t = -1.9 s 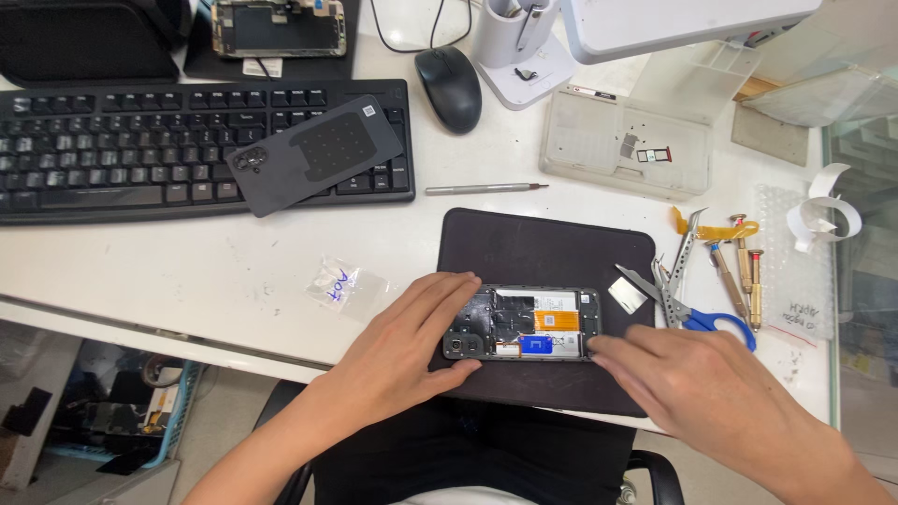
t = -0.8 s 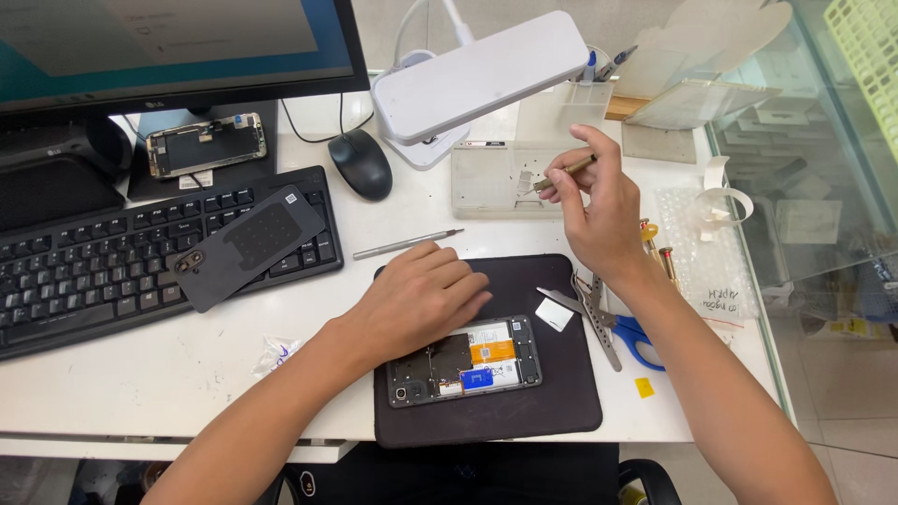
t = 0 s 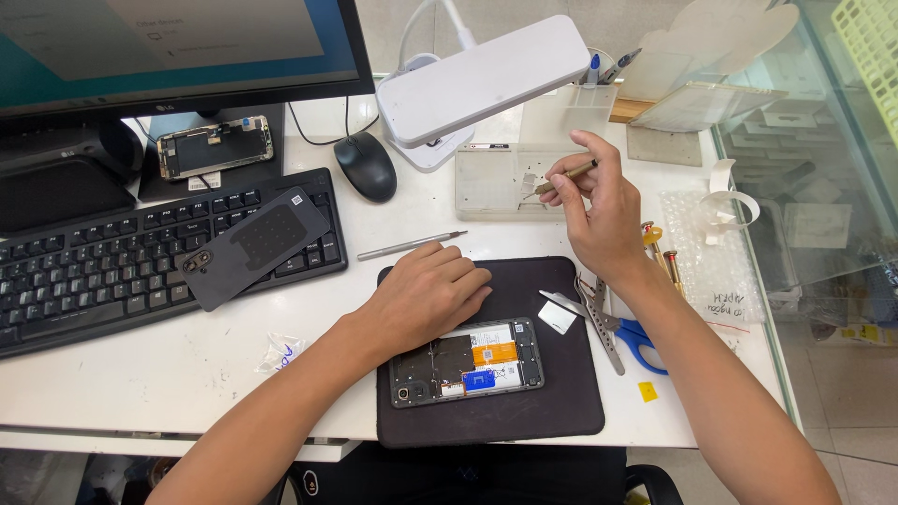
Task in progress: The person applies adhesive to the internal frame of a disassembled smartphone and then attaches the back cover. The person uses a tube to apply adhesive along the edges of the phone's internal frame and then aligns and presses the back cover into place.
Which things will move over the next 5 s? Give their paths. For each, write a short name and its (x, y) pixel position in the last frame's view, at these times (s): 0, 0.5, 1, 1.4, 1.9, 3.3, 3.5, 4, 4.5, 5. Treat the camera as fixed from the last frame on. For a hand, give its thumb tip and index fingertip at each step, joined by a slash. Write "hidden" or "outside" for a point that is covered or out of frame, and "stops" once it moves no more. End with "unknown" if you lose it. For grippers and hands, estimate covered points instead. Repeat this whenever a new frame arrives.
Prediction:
bronze precision screwdriver: (565, 177) (566, 199) (546, 223) (541, 228) (537, 233) (449, 355) (450, 352) hidden hidden hidden
left hand: (484, 297)/(480, 282) (493, 254)/(487, 222) (494, 253)/(490, 245) (492, 254)/(490, 249) (500, 263)/(487, 246) (447, 407)/(434, 324) (447, 407)/(434, 326) (446, 418)/(443, 352) (445, 408)/(442, 342) (445, 412)/(440, 337)
right hand: (561, 175)/(574, 135) (558, 202)/(577, 156) (540, 226)/(556, 178) (540, 230)/(554, 183) (535, 233)/(550, 189) (450, 370)/(436, 327) (450, 368)/(436, 325) (449, 391)/(414, 371) (455, 397)/(431, 403) (460, 396)/(432, 396)

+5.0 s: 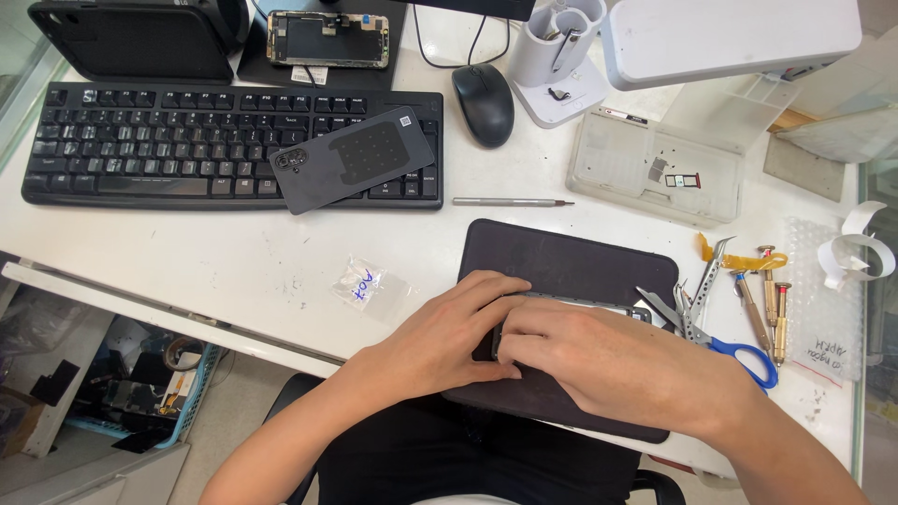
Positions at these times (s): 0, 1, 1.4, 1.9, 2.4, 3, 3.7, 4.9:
opened smartphone body: (572, 323) (572, 323) (572, 323) (572, 323) (601, 355) (587, 323) (565, 292) (571, 327)
bronze precision screwdriver: hidden hidden hidden (691, 281) (740, 303) (760, 328) (760, 328) hidden
left hand: (513, 381)/(525, 305) (512, 378)/(520, 256) (516, 378)/(526, 256) (533, 382)/(550, 288) (544, 396)/(533, 265) (543, 319)/(523, 260) (540, 264)/(519, 257) (528, 371)/(546, 289)
right hand: (545, 371)/(515, 363) (528, 355)/(528, 343) (530, 354)/(507, 330) (707, 308)/(718, 292) (744, 332)/(740, 310) (609, 370)/(591, 339) (629, 318)/(629, 273) (680, 323)/(675, 285)

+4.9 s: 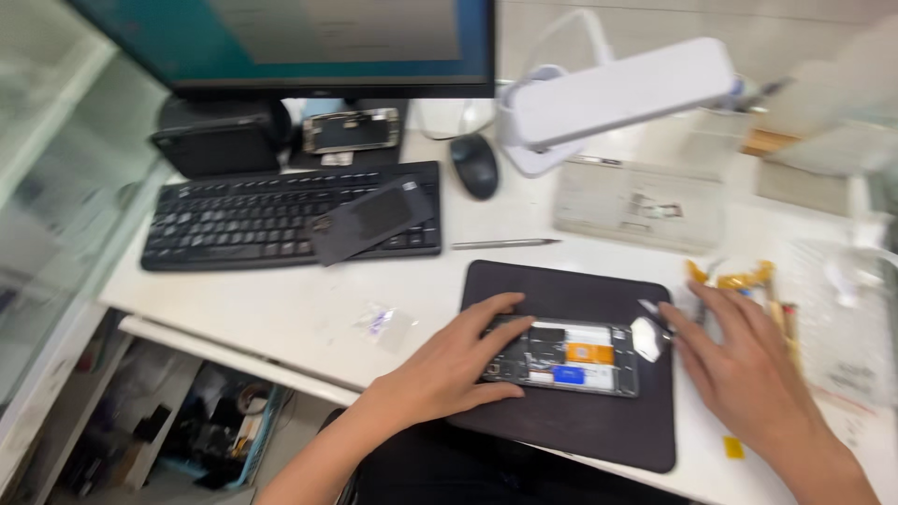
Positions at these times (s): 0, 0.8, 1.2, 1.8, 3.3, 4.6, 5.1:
black and green adhesive tube: hidden hidden hidden (872, 375) outside (645, 264) (677, 283)
small black tube cap: hidden hidden hidden hidden hidden (569, 272) (537, 279)
left hand: (519, 398)/(529, 320) (571, 479)/(597, 438) outside outside outside (571, 283)/(558, 266) (546, 292)/(546, 259)
right hand: (680, 352)/(667, 313) outside outside (828, 398)/(835, 384) outside (615, 263)/(632, 254) (645, 280)/(652, 275)

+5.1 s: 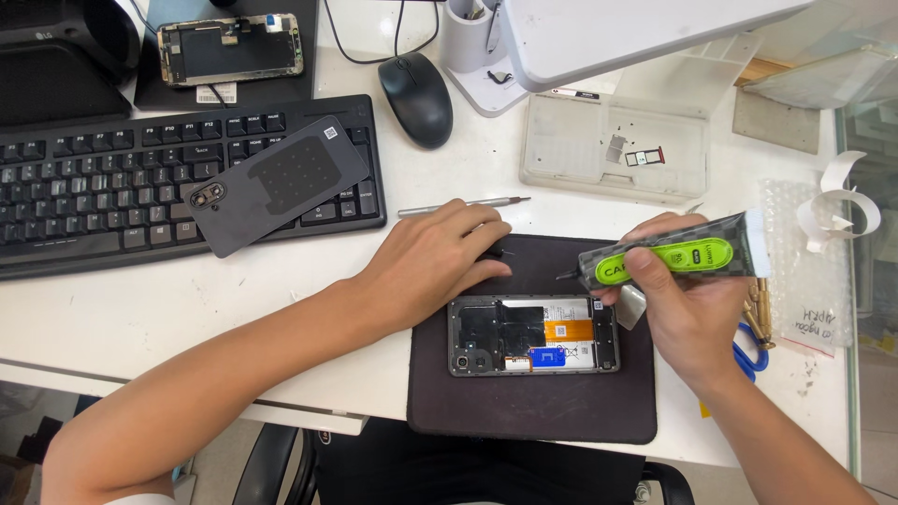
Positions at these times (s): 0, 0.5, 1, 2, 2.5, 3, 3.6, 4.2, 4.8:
black and green adhesive tube: (666, 257) (588, 401) (451, 312) (328, 357) (188, 400) (285, 438) (532, 425) outside outside
curled white paper strip: (838, 208) (838, 208) (850, 200) (810, 134) stops
white desk drawer: hidden hidden hidden hidden hidden hidden (594, 493) outside outside
left hand: (510, 274)/(506, 231) (519, 379)/(528, 339) (449, 317)/(469, 299) (327, 377)/(359, 338) (184, 407)/(227, 362) (289, 454)/(318, 426) (523, 458)/(532, 405) outside/(593, 497) outside
right hand: (630, 255)/(634, 245) (560, 357)/(576, 349) (835, 243)/(874, 201) (785, 295)/(817, 263) unknown

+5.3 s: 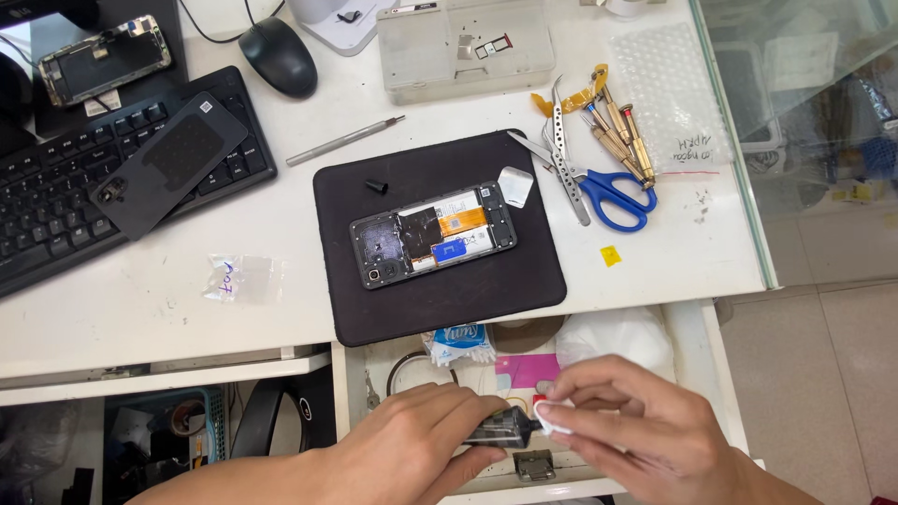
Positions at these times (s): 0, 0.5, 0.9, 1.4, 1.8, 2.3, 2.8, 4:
black and green adhesive tube: (497, 429) (491, 444) (471, 451) (449, 411) (410, 376) (380, 307) (488, 312) (487, 66)
white wiping cloth: (553, 417) (534, 434) (617, 396) (594, 358) (505, 196) (411, 123) (411, 123) (434, 139)
left hand: (494, 463)/(498, 406) (486, 474)/(481, 418) (473, 470)/(461, 426) (455, 430)/(465, 402) (412, 388)/(436, 359) (364, 298)/(378, 269) (436, 293)/(447, 281) (416, 164)/(413, 111)
right hand: (559, 437)/(537, 404) (554, 439)/(554, 435) (595, 403)/(599, 394) (609, 350)/(601, 332) (530, 191)/(521, 179) (480, 227)/(450, 210) (504, 318)/(498, 283) (456, 85)/(463, 71)

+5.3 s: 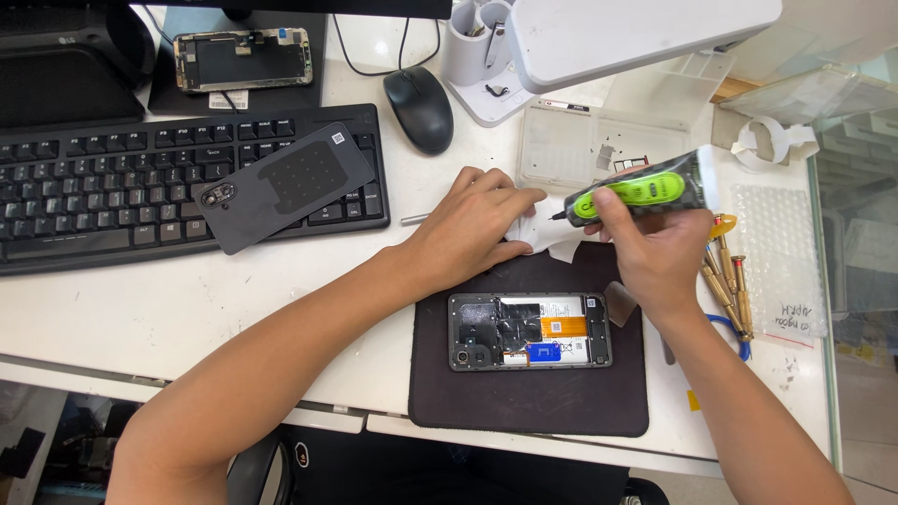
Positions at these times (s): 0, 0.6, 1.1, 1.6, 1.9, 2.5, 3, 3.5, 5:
black and green adhesive tube: (638, 191) (699, 188) (669, 195) (542, 308) (518, 301) (519, 306) (518, 306) (518, 307) (511, 315)
left hand: (524, 254)/(543, 197) (497, 204)/(523, 188) (499, 239)/(505, 198) (465, 393)/(435, 283) (460, 385)/(438, 293) stops
right hand: (601, 193)/(613, 182) (651, 184)/(661, 175) (630, 192)/(645, 174) (504, 298)/(511, 282) (477, 287)/(488, 280) (477, 289)/(490, 281) (477, 289)/(489, 279) (478, 288)/(489, 281) (472, 295)/(485, 287)

